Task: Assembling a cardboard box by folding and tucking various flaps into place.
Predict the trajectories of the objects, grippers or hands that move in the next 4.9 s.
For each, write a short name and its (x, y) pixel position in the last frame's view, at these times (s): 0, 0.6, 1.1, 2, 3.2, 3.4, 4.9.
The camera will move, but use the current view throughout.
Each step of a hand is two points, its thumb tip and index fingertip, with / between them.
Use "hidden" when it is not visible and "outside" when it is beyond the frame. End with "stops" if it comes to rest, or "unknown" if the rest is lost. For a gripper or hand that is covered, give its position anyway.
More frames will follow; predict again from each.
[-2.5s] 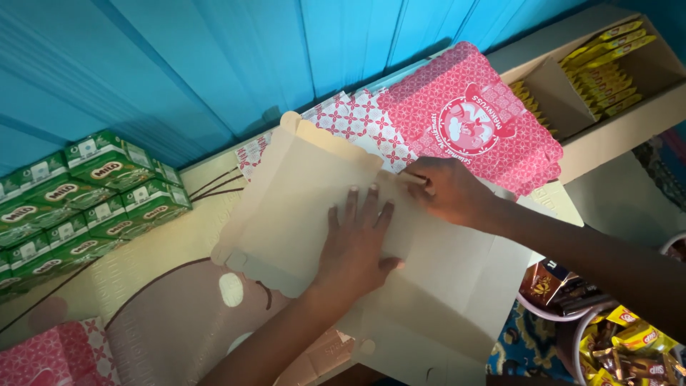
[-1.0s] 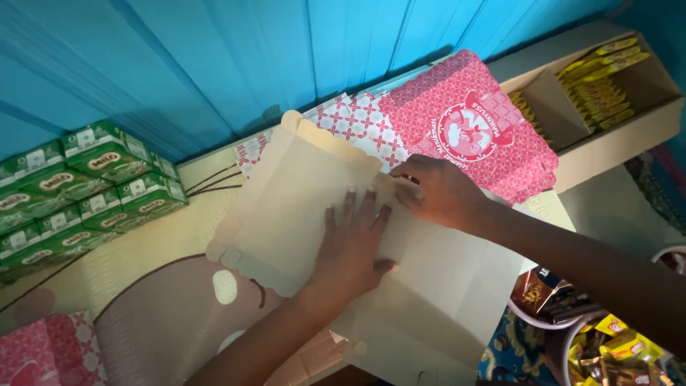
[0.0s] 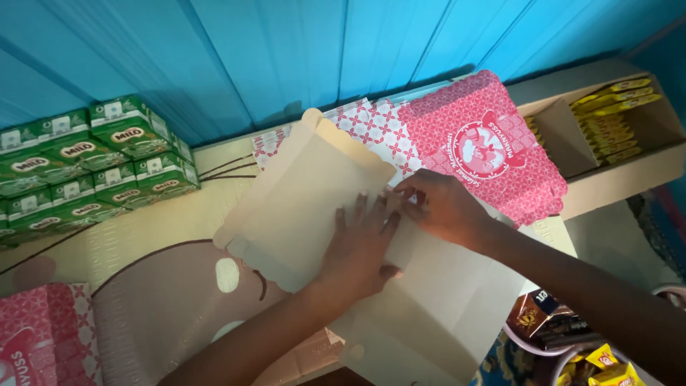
right hand: (405, 204)/(401, 191) (412, 195)/(408, 183) (413, 198)/(410, 184) (423, 204)/(421, 192) (413, 212)/(411, 188) (409, 207)/(404, 192) (393, 191)/(378, 177)

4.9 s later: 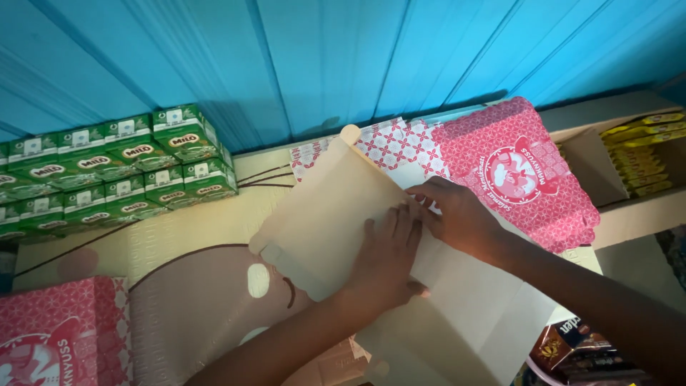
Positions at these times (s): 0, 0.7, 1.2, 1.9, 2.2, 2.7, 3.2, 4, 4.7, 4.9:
right hand: (424, 207)/(409, 192) (442, 211)/(435, 193) (440, 226)/(437, 213) (434, 234)/(433, 218) (434, 233)/(433, 218) (449, 214)/(445, 203) (451, 210)/(449, 198) (437, 230)/(435, 215) (434, 231)/(434, 215) (437, 222)/(434, 210)

